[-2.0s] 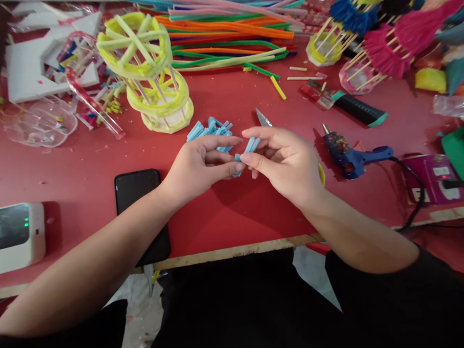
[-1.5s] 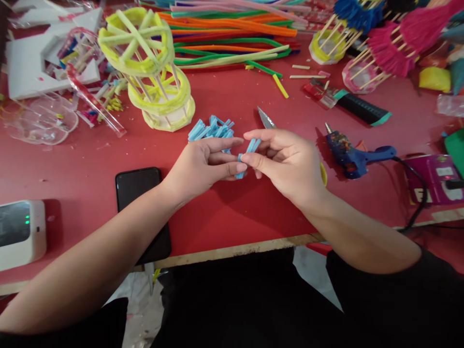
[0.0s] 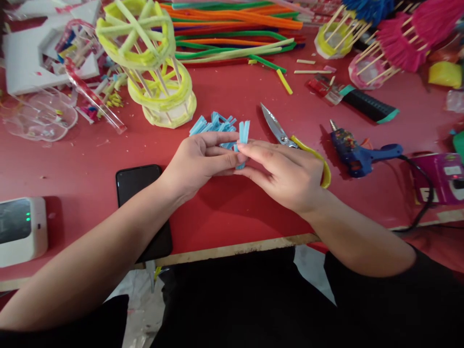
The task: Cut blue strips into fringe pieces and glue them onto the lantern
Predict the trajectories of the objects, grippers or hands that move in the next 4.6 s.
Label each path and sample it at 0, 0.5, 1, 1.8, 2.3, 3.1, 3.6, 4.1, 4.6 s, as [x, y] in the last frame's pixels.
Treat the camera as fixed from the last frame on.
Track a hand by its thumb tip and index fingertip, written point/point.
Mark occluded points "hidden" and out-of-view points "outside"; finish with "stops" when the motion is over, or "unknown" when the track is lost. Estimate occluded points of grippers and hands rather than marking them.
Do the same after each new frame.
red and yellow scissors: [288, 142] [288, 142] [287, 148] [312, 175] [311, 175] [310, 180] [306, 180] [295, 142] [303, 133]
small bunch of light blue strips: [242, 143] [242, 138] [230, 131] [242, 141] [243, 145] [248, 155] [248, 156] [235, 130] [245, 106]
left hand: [254, 160]/[240, 140] [255, 164]/[245, 150] [244, 152]/[234, 145] [242, 167]/[248, 143] [244, 167]/[253, 146] [247, 177]/[254, 156] [246, 177]/[254, 154] [243, 167]/[243, 128] [232, 163]/[254, 119]
right hand: [239, 168]/[227, 158] [240, 164]/[227, 151] [299, 167]/[302, 158] [300, 197]/[331, 197] [308, 200]/[335, 197] [310, 206]/[353, 191] [308, 207]/[342, 200] [298, 173]/[297, 161] [224, 165]/[228, 161]

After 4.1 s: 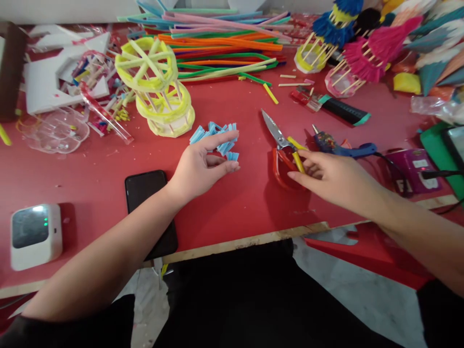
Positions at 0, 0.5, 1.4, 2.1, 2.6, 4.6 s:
yellow lantern frame: [156, 86] [156, 86] [156, 86] [156, 86] [156, 86] [134, 77]
blue hot glue gun: [331, 146] [331, 146] [331, 146] [331, 146] [331, 146] [451, 90]
small bunch of light blue strips: [230, 137] [237, 117] hidden hidden hidden hidden
pile of short blue pieces: [212, 133] [212, 133] [212, 133] [217, 142] [218, 133] [234, 138]
left hand: [239, 168]/[237, 135] [229, 165]/[245, 128] unknown
right hand: [288, 172]/[287, 162] [222, 166]/[226, 163] [227, 133]/[223, 132] [226, 153]/[210, 128] [225, 131]/[219, 125] [382, 136]/[386, 127]

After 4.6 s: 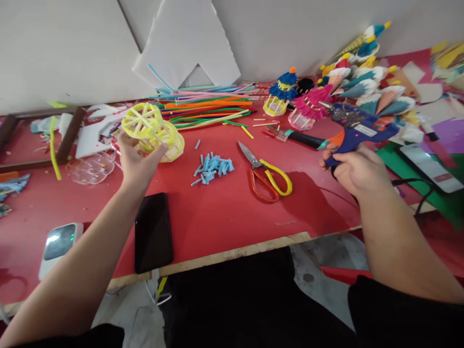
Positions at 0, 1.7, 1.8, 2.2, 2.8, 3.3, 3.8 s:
yellow lantern frame: [153, 132] [199, 155] [200, 154] [199, 149] [177, 148] [208, 156] [217, 162]
blue hot glue gun: [359, 127] [274, 164] [275, 162] [269, 156] [255, 183] [264, 148] [262, 147]
left hand: [171, 145]/[140, 130] [215, 197]/[193, 144] [215, 196]/[194, 144] [207, 189]/[194, 144] [207, 180]/[157, 139] [224, 195]/[196, 145] [227, 203]/[198, 151]
right hand: [330, 158]/[332, 151] [235, 185]/[229, 179] [235, 185]/[229, 179] [236, 180]/[232, 166] [236, 189]/[237, 186] [229, 177]/[239, 172] [227, 179]/[233, 171]

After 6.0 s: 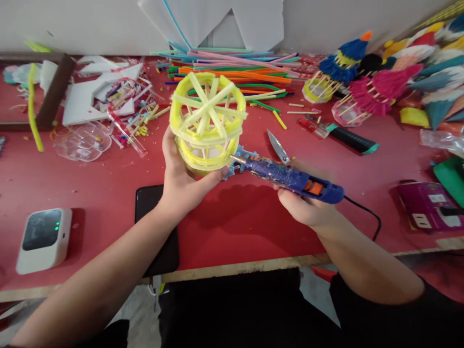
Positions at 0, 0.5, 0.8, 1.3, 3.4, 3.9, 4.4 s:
yellow lantern frame: [207, 123] [199, 119] [186, 117] [190, 119] hidden hidden hidden
blue hot glue gun: [289, 179] [311, 171] [320, 167] [343, 175] stops
short blue piece: hidden hidden hidden hidden [257, 165] [247, 167] [245, 168]
left hand: [224, 190]/[179, 125] [223, 184]/[182, 124] [210, 166]/[176, 123] [210, 168]/[167, 120] unknown

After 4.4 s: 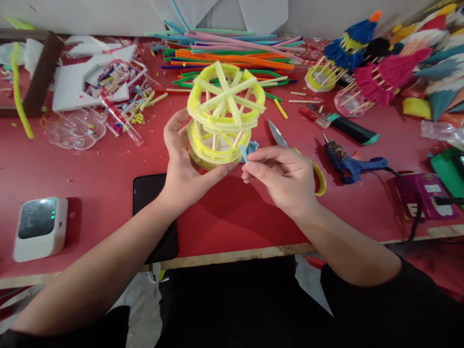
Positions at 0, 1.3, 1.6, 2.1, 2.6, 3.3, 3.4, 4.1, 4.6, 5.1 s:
short blue piece: [244, 155] [230, 179] [230, 179] [230, 179] [230, 179] [230, 179] [230, 179] [225, 183] stops
short blue piece: hidden hidden hidden [229, 175] [230, 177] [230, 177] [230, 177] [223, 181] stops
right hand: [242, 168]/[248, 161] [234, 165]/[225, 167] [244, 157]/[233, 163] [239, 169]/[233, 175] [243, 170]/[235, 173] [219, 185]/[232, 176] [221, 183]/[231, 177] [223, 187]/[220, 181] [225, 188]/[224, 181] [221, 187]/[222, 177]

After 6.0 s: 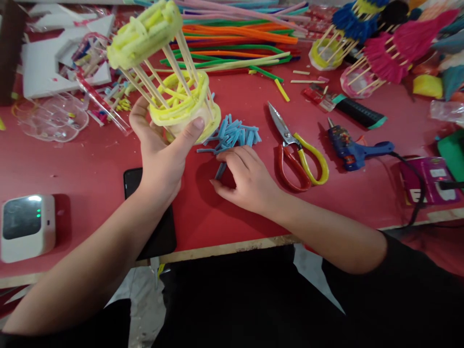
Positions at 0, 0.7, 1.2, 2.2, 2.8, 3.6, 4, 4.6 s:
yellow lantern frame: [167, 73] [167, 74] [167, 72] [165, 73] [170, 77] [194, 89] [207, 91] [213, 95]
short blue piece: [221, 172] [222, 171] [222, 171] [234, 171] stops
short blue piece: [219, 170] [220, 169] [220, 169] [220, 168] [231, 159] [251, 144] [258, 138] [240, 140]
left hand: [200, 138]/[158, 101] [197, 147]/[155, 102] [200, 141]/[154, 103] [198, 140]/[151, 101] [204, 142]/[146, 97] [223, 163]/[152, 93] [229, 169]/[162, 96] [229, 173]/[164, 94]
right hand: [217, 176]/[213, 166] [216, 181]/[213, 163] [219, 175]/[212, 163] [225, 174]/[218, 158] [224, 178]/[224, 182] [247, 154]/[243, 144] [253, 144]/[254, 140] [246, 147]/[255, 147]

